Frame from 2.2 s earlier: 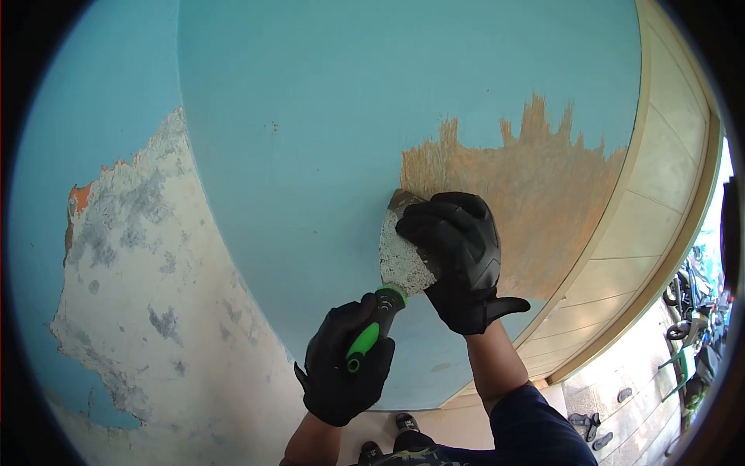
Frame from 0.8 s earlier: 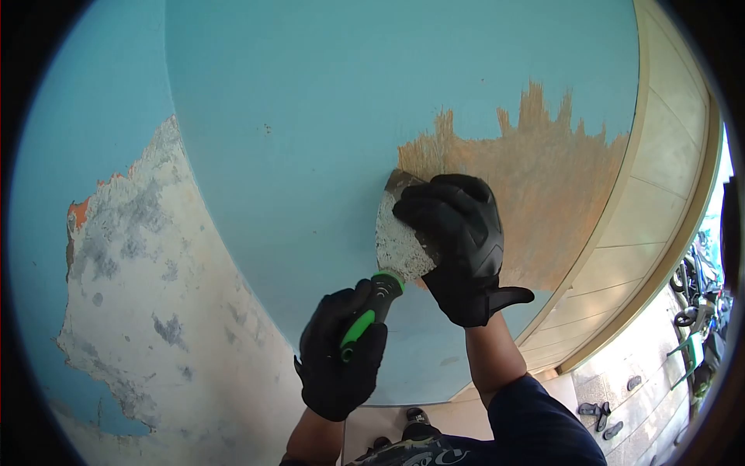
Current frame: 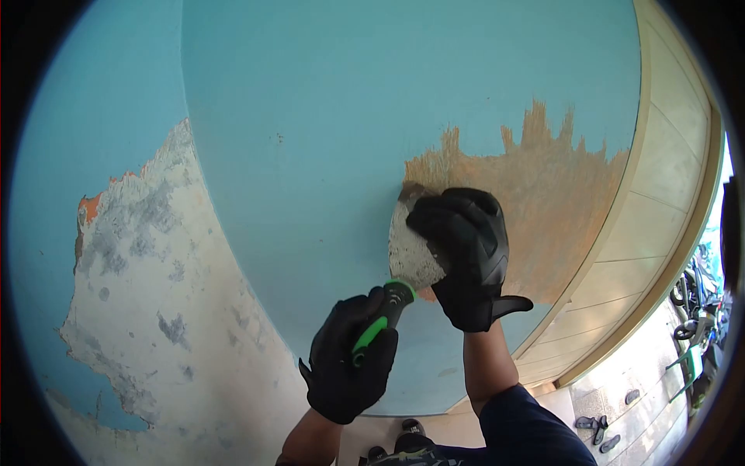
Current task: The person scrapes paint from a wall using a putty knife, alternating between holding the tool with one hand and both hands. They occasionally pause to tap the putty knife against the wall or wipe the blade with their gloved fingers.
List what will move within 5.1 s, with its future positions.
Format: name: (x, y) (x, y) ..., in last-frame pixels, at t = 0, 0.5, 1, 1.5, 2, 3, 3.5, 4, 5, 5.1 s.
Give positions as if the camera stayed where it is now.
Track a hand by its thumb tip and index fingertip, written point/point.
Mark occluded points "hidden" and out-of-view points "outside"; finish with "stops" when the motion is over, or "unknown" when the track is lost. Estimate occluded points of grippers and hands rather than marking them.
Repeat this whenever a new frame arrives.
putty knife with green and black handle: (404, 274) (413, 290) (402, 275) (401, 269) (399, 282) (397, 273) (402, 258) (401, 256) (404, 265) (406, 271)
left hand: (391, 335)/(379, 304) (400, 344)/(386, 311) (391, 338)/(377, 303) (382, 330)/(371, 296) (375, 338)/(365, 307) (374, 330)/(369, 299) (380, 324)/(370, 294) (382, 320)/(372, 288) (386, 329)/(377, 299) (388, 329)/(379, 299)
right hand: (423, 251)/(422, 225) (424, 258)/(429, 232) (423, 246)/(420, 225) (418, 243)/(421, 217) (414, 249)/(413, 223) (418, 239)/(418, 214) (421, 230)/(421, 206) (419, 231)/(421, 204) (426, 233)/(421, 211) (428, 232)/(422, 212)

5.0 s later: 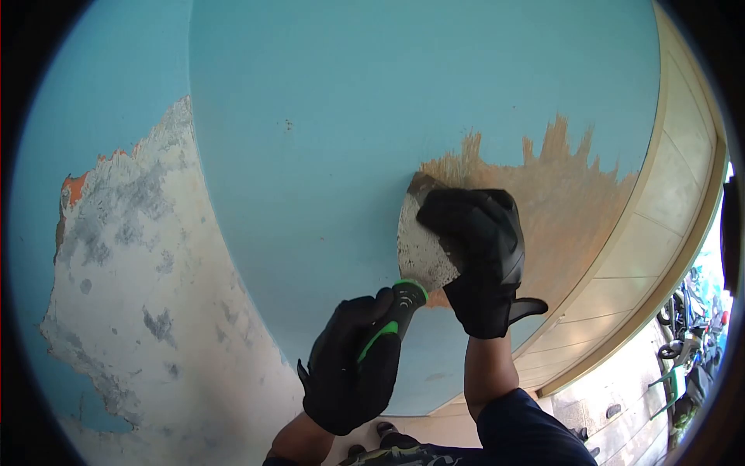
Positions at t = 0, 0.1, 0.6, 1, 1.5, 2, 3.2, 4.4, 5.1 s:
putty knife with green and black handle: (414, 273) (416, 280) (420, 285) (417, 264) (415, 281) (436, 457) (477, 417) (446, 360) (439, 360)
left hand: (390, 339)/(382, 307) (392, 339)/(385, 307) (390, 340)/(381, 310) (386, 335)/(378, 306) (388, 344)/(380, 319) outside/(452, 451) (439, 410)/(443, 404) (447, 327)/(451, 335) (447, 326)/(443, 339)
right hand: (439, 241)/(438, 218) (441, 240)/(439, 219) (440, 243)/(440, 222) (442, 239)/(440, 215) (439, 251)/(434, 231) (412, 448)/(413, 432) (496, 432)/(487, 414) (419, 401)/(418, 386) (415, 386)/(414, 376)

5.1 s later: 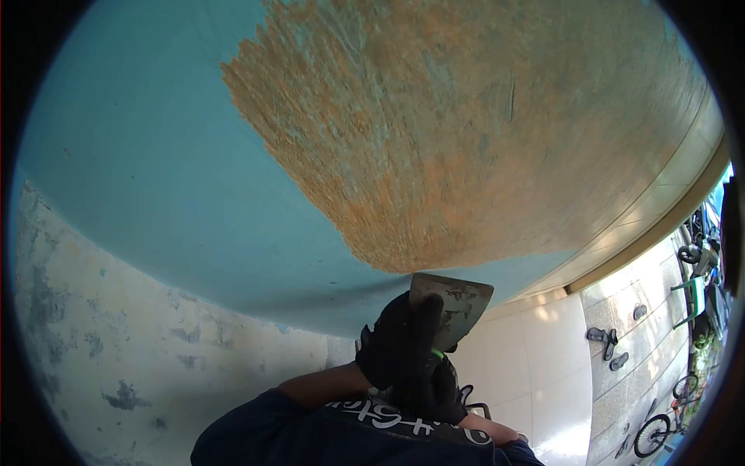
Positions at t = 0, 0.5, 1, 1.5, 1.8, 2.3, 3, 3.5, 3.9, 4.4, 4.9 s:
putty knife with green and black handle: (438, 339) (437, 343) (453, 322) (426, 340) (428, 335) (450, 370) (480, 398) (473, 382) (426, 345) (419, 347) (419, 343)
left hand: (441, 298)/(441, 306) (432, 301)/(440, 316) (452, 303)/(437, 271) (421, 314)/(418, 299) (413, 298)/(421, 303) (435, 330)/(447, 336) (489, 400)/(495, 398) (477, 415)/(477, 395) (436, 381)/(427, 366) (429, 392)/(405, 365) (424, 384)/(398, 364)
right hand: (411, 375)/(410, 358) (409, 382)/(411, 366) (413, 364)/(407, 353) (402, 386)/(399, 367) (404, 379)/(403, 365) (433, 410)/(432, 391) (526, 411)/(524, 387) (490, 358)/(491, 317) (441, 307)/(442, 278) (452, 300)/(449, 291) (450, 298)/(449, 291)

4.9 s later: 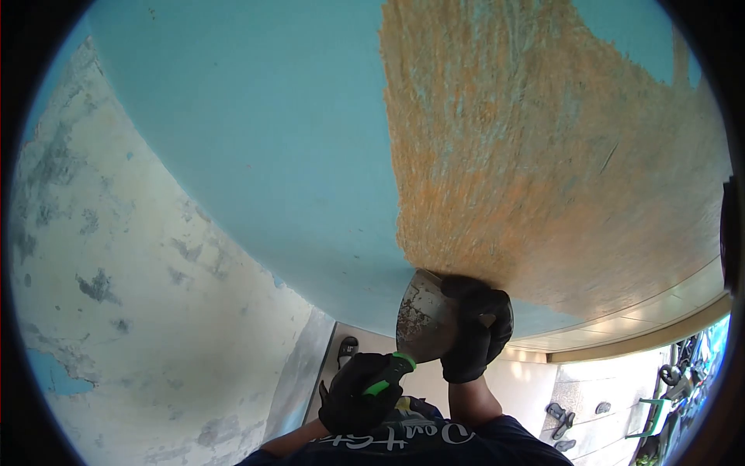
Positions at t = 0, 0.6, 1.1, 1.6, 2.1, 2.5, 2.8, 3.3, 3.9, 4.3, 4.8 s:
left hand: (397, 388)/(382, 360) (397, 389)/(383, 366) (392, 387)/(380, 363) (392, 388)/(382, 364) (385, 378)/(371, 353) (382, 387)/(370, 368) (386, 380)/(379, 360) (387, 386)/(386, 365) (388, 382)/(378, 363) stops
right hand: (461, 316)/(463, 309) (457, 318)/(460, 314) (459, 320)/(461, 318) (467, 320)/(464, 315) (481, 298)/(481, 298) (467, 323)/(463, 322) (478, 315)/(474, 318) (466, 318)/(461, 324) (466, 318)/(464, 320) (465, 319)/(461, 325) (473, 317)/(469, 322)

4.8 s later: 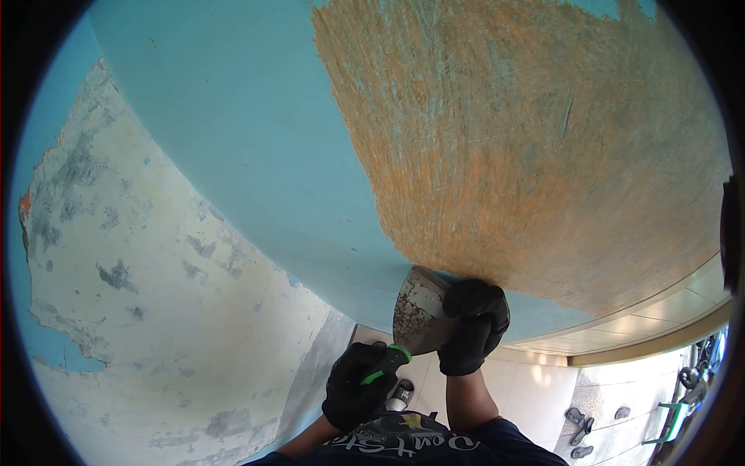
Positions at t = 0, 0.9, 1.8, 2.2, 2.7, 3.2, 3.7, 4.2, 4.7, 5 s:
putty knife with green and black handle: (409, 341) (408, 340) (407, 340) (402, 336) (400, 337) (389, 327) (386, 333) (383, 331) (383, 333) (380, 327)
left hand: (393, 376)/(396, 359) (391, 381)/(396, 358) (393, 379)/(391, 363) (393, 377)/(389, 359) (384, 370)/(392, 349) (376, 356)/(376, 347) (371, 355)/(368, 348) (366, 352)/(368, 347) stops
right hand: (469, 310)/(465, 314) (468, 309)/(464, 316) (464, 304)/(461, 313) (462, 309)/(457, 313) (463, 315)/(456, 317) (454, 304)/(446, 307) (453, 317)/(449, 316) stops

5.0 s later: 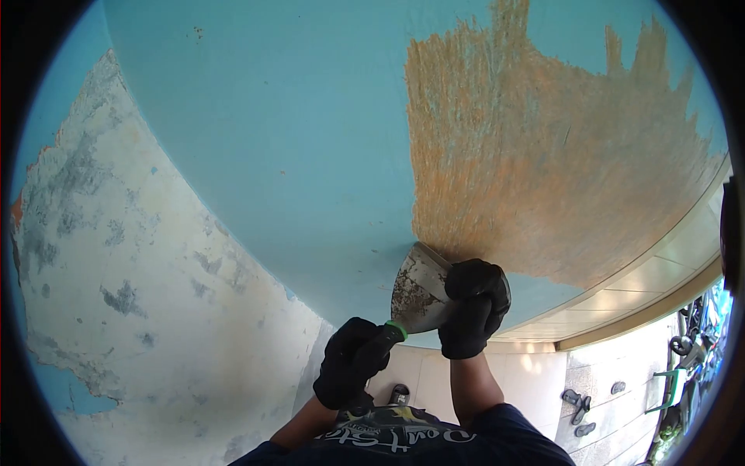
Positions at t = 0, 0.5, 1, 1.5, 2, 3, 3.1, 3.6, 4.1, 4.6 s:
putty knife with green and black handle: (406, 319) (397, 320) (390, 307) (391, 320) (388, 317) (385, 313) (387, 320) (422, 364) (479, 393) (443, 381)
left hand: (389, 345)/(388, 343) (378, 340)/(373, 343) (367, 332)/(364, 332) (365, 345)/(365, 339) (365, 338)/(363, 335) (361, 332)/(356, 335) (362, 334)/(357, 337) (393, 390)/(401, 376) (437, 390)/(439, 372) (430, 351)/(434, 346)
right hand: (473, 295)/(467, 295) (468, 299)/(461, 299) (468, 288)/(461, 290) (464, 294)/(461, 299) (461, 296)/(457, 300) (464, 292)/(456, 293) (463, 294)/(456, 294) (452, 351)/(460, 317) (468, 393)/(452, 386) (429, 428)/(429, 399)

